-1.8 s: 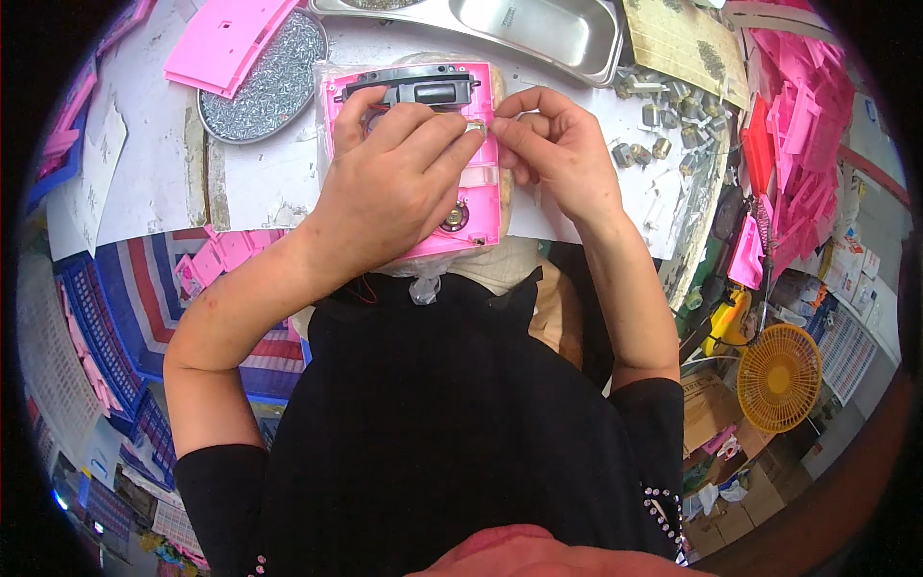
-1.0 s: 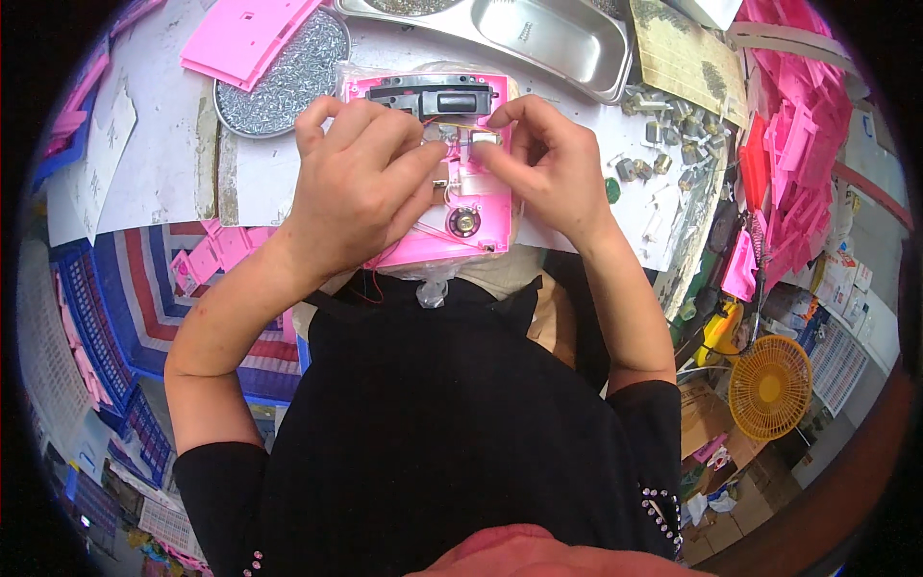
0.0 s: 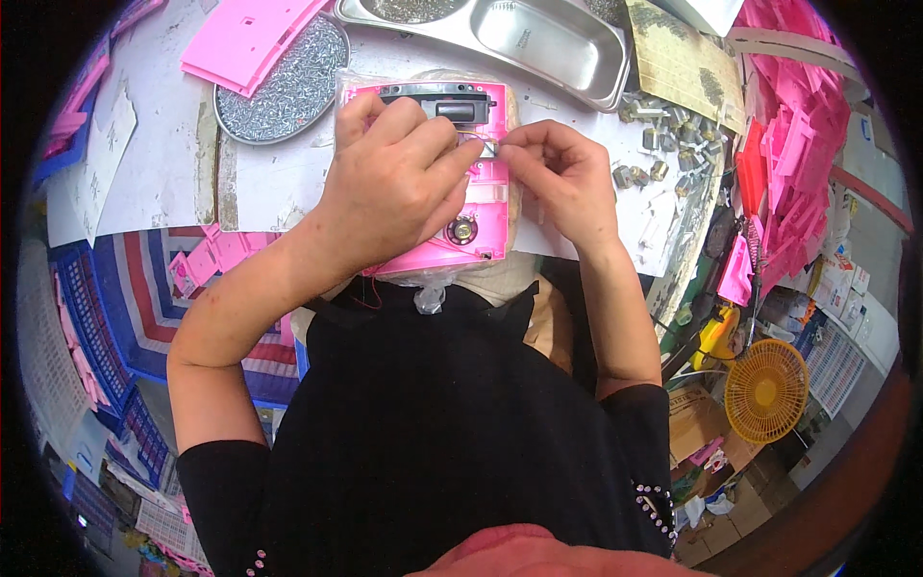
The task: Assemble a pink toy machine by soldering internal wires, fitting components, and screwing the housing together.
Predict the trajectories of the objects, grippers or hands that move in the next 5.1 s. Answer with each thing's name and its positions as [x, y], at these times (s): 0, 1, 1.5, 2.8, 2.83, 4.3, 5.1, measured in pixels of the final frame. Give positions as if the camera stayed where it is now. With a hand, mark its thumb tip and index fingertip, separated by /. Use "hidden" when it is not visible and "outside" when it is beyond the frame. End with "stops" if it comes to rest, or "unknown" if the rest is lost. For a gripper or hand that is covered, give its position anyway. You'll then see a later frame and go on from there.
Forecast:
pink plastic back cover: hidden hidden [855, 159] [447, 156] [448, 153] [435, 162] [433, 154]
left hand: [456, 177]/[477, 146] [436, 194]/[465, 156] [455, 197]/[489, 145] [424, 191]/[383, 93] [423, 189]/[383, 93] [368, 222]/[354, 171] [377, 272]/[376, 272]
right hand: [503, 150]/[503, 143] [778, 137]/[811, 158] [852, 177]/[861, 185] [510, 221]/[529, 163] [510, 220]/[528, 163] [490, 207]/[478, 135] [397, 259]/[362, 225]

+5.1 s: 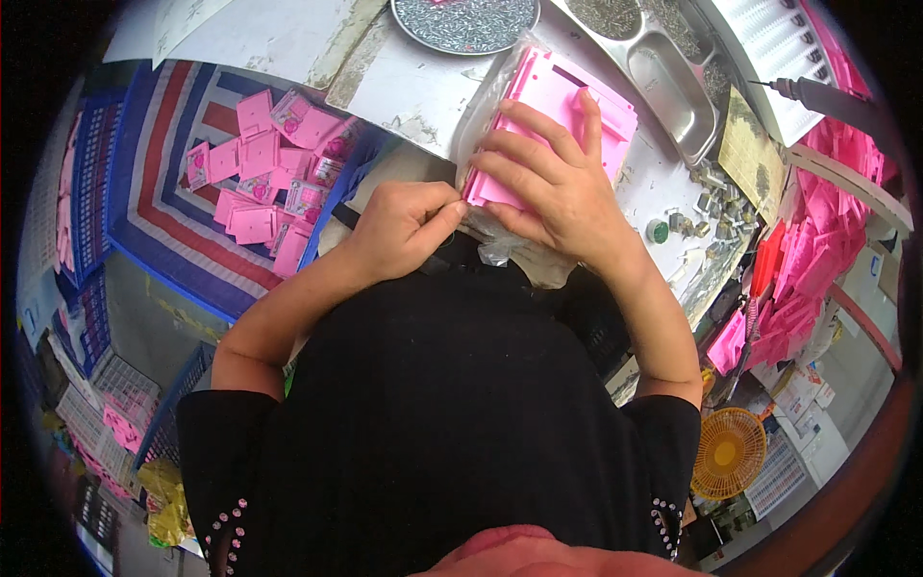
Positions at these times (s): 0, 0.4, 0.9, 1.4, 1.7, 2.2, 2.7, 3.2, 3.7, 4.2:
left hand: [460, 213]/[456, 214] [455, 233]/[447, 224] [467, 22]/[454, 21] [505, 60]/[512, 46] [524, 132]/[540, 146] [497, 99]/[475, 104] [533, 75]/[507, 71] [493, 38]/[467, 29] outside [548, 184]/[563, 178]
right hand: [493, 207]/[482, 162] [491, 204]/[472, 139] [751, 97]/[802, 90] [811, 101]/[862, 127] [548, 148]/[565, 127] [628, 116]/[628, 111] [626, 120]/[625, 100] [616, 72]/[620, 55] outside/[515, 8] [596, 171]/[611, 170]

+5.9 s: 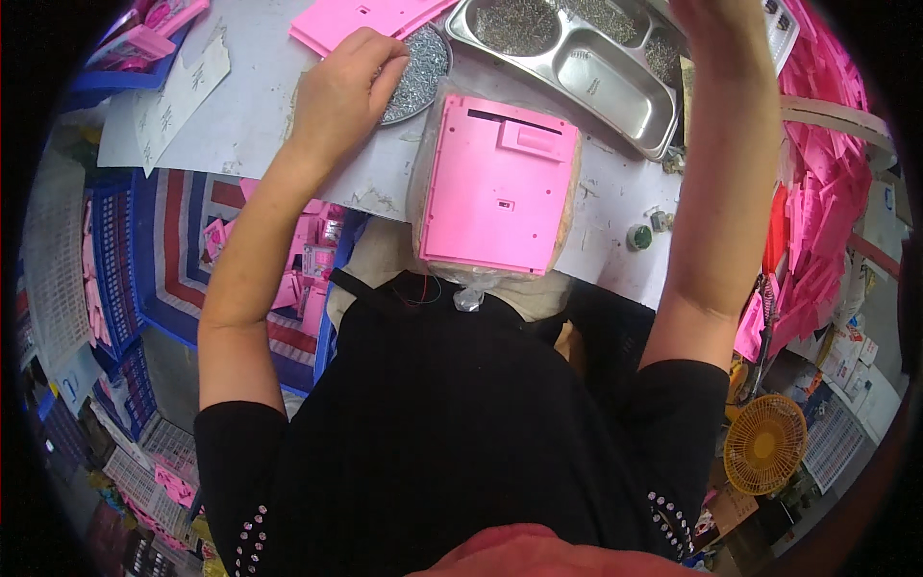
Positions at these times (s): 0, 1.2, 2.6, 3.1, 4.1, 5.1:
dark gray electric screwdriver: hidden [748, 264] [667, 358] [668, 324] [700, 88] [609, 25]
left hand: [401, 63]/[399, 56] [511, 212]/[506, 201] [511, 224]/[513, 210] [511, 230]/[513, 215] [511, 232]/[511, 217] [390, 93]/[383, 84]

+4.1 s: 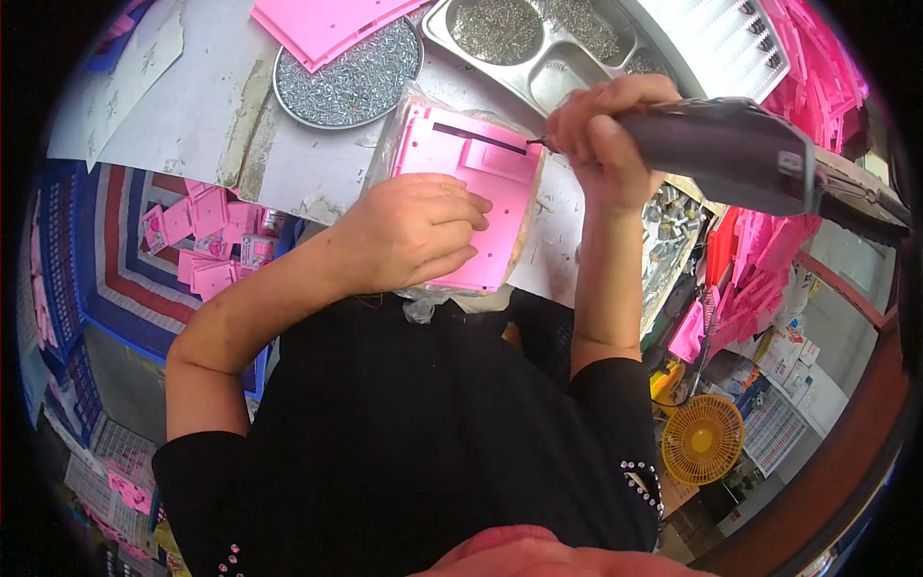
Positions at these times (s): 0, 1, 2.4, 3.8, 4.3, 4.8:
dark gray electric screwdriver: [692, 147] [642, 99] [599, 169] [559, 309] [602, 319] [523, 439]
left hand: [464, 252]/[466, 238] [350, 93]/[344, 82] [397, 165]/[392, 156] [377, 81]/[373, 79] [387, 73]/[374, 61] [380, 273]/[384, 265]
right hand: [601, 131]/[616, 110] [513, 74]/[552, 32] [467, 161]/[498, 68] [426, 286]/[452, 218] [477, 287]/[503, 209] [438, 427]/[462, 346]

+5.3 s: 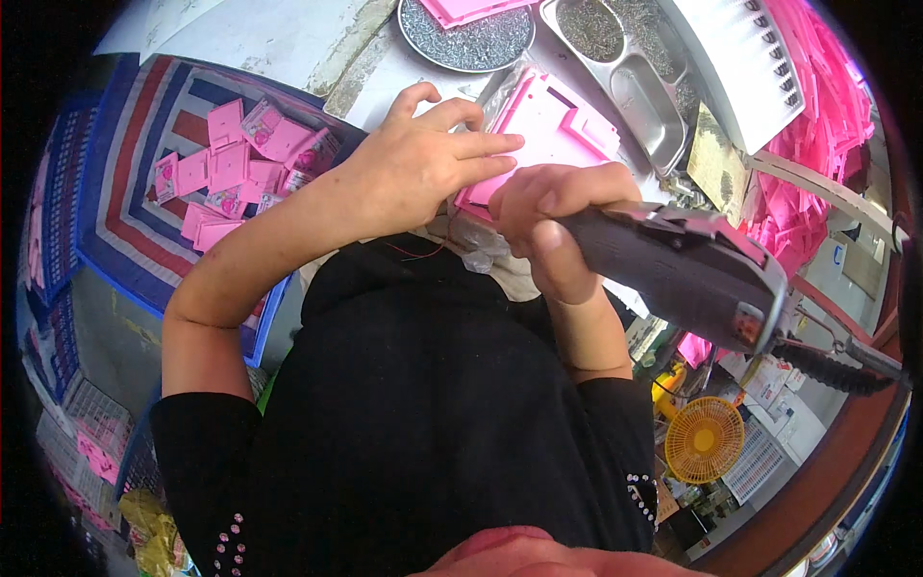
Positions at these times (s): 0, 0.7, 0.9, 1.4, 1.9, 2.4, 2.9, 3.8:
pink toy housing with speaker and wires: hidden hidden hidden hidden hidden hidden [398, 125] [233, 151]
pink plastic back cover: [539, 151] [539, 151] [539, 151] [539, 151] [539, 151] [539, 151] [400, 118] [244, 164]
dark gray electric screwdriver: [656, 260] [785, 292] [759, 282] [726, 210] [708, 275] [702, 273] [786, 272] [777, 210]
left hand: [450, 180]/[499, 162] [535, 179]/[566, 159] [543, 192]/[573, 160] [537, 191]/[570, 162] [542, 189]/[573, 161] [550, 186]/[581, 154] [347, 85]/[322, 36] [188, 178]/[135, 140]
right hand: [525, 226]/[554, 198] [754, 260]/[775, 220] [710, 237]/[732, 210] [664, 164]/[677, 147] [643, 242]/[655, 209] [644, 241]/[658, 209] [762, 244]/[776, 202] [750, 173]/[755, 146]

